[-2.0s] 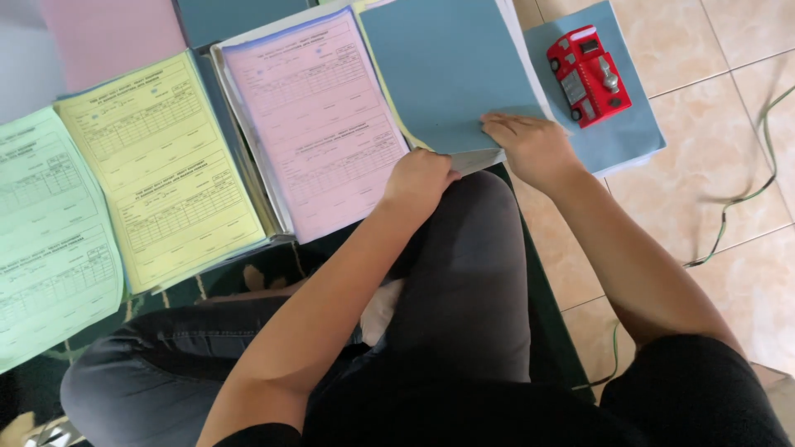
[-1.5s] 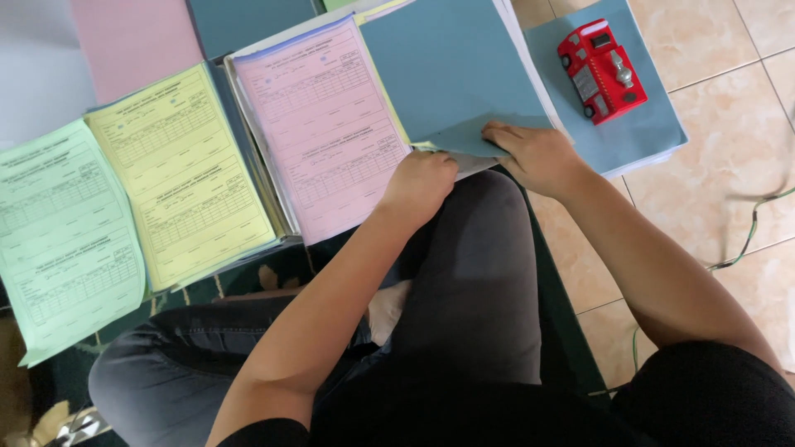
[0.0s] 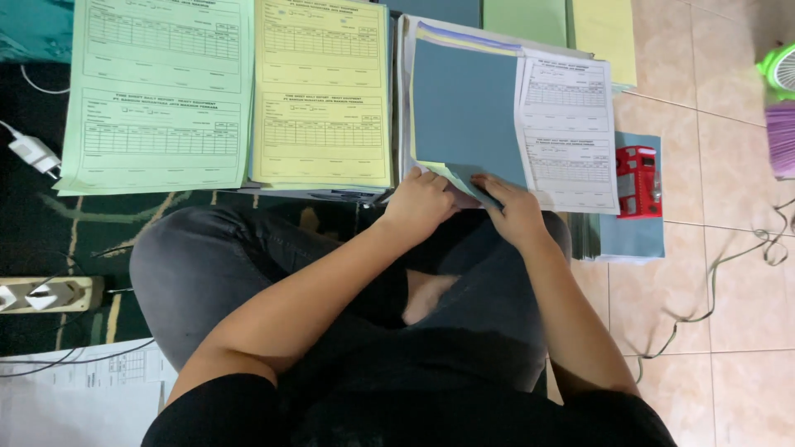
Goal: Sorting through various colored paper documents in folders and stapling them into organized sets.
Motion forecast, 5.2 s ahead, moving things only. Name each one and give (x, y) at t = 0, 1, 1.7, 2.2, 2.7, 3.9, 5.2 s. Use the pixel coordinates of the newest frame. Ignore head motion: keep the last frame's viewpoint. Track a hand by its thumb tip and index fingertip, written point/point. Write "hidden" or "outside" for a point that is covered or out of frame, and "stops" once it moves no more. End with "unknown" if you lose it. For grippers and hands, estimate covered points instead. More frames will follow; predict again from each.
bundle of collated papers with blue cover: (467, 114) (468, 119) (433, 46) (299, 59) (300, 58) (304, 56) (116, 1)
left hand: (453, 207)/(441, 199) (446, 204)/(443, 200) (291, 179)/(275, 159) (292, 177)/(275, 165) (285, 179)/(277, 164) (281, 173)/(280, 164) (52, 169)/(90, 150)
right hand: (483, 198)/(478, 180) (481, 202)/(473, 184) (471, 102)/(462, 79) (323, 147)/(315, 135) (321, 152)/(319, 137) (322, 151)/(320, 136) (175, 66)/(159, 51)

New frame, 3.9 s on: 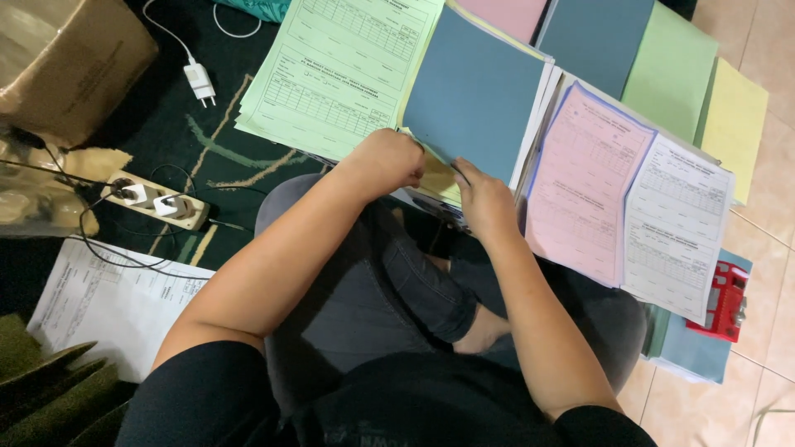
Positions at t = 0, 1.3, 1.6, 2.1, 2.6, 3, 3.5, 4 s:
bundle of collated papers with blue cover: (478, 94) (378, 7) (359, 38) (373, 61) (565, 170) (683, 238) (693, 247) (697, 229)
left hand: (411, 182)/(412, 174) (240, 112)/(272, 107) (256, 117)/(266, 111) (352, 81)/(361, 49) (655, 285)/(672, 281) (625, 311)/(616, 295) (627, 301)/(616, 295) (616, 262)/(608, 257)
right hand: (457, 177)/(456, 163) (392, 70)/(385, 54) (357, 117)/(353, 111) (377, 112)/(374, 123) (712, 219)/(720, 223) (670, 308)/(657, 283) (681, 320)/(674, 297) (717, 309)/(724, 303)

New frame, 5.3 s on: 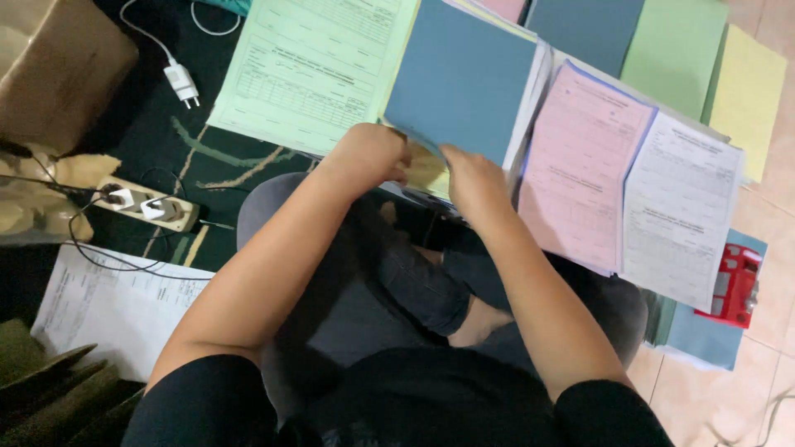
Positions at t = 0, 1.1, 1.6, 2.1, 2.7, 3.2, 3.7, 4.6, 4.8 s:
bundle of collated papers with blue cover: (465, 82) (374, 63) outside (719, 229) (777, 214) (615, 167) (603, 165) (598, 158) (600, 160)
left hand: (406, 181)/(396, 165) (375, 114)/(386, 99) (647, 304)/(649, 286) (641, 295)/(632, 285) (564, 256)/(558, 230) (544, 256)/(535, 243) (572, 229)/(572, 235) (578, 210)/(568, 213) (510, 185)/(513, 176)
right hand: (460, 163)/(446, 146) (396, 97)/(398, 97) outside (701, 310)/(689, 281) (781, 273)/(788, 247) (610, 249)/(593, 229) (588, 258)/(585, 232) (582, 247)/(602, 234) (627, 241)/(639, 249)

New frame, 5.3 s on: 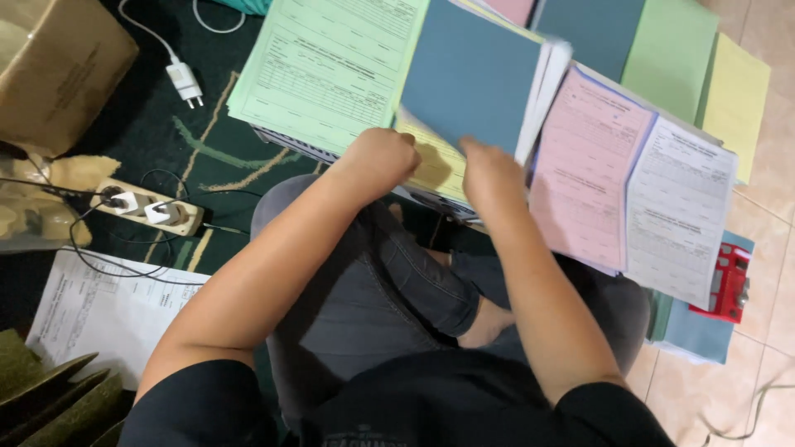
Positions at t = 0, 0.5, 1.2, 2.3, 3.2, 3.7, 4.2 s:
bundle of collated papers with blue cover: (479, 79) (469, 96) (476, 94) (477, 96) (344, 38) (427, 64) (794, 242)
left hand: (405, 180)/(399, 168) (407, 165)/(405, 166) (408, 165)/(413, 160) (425, 154)/(416, 159) (267, 134)/(265, 114) (399, 154)/(427, 141) (656, 300)/(642, 293)
right hand: (482, 165)/(466, 148) (461, 181)/(451, 165) (443, 193)/(448, 164) (447, 183)/(454, 165) (344, 114)/(336, 109) (451, 99)/(447, 105) outside

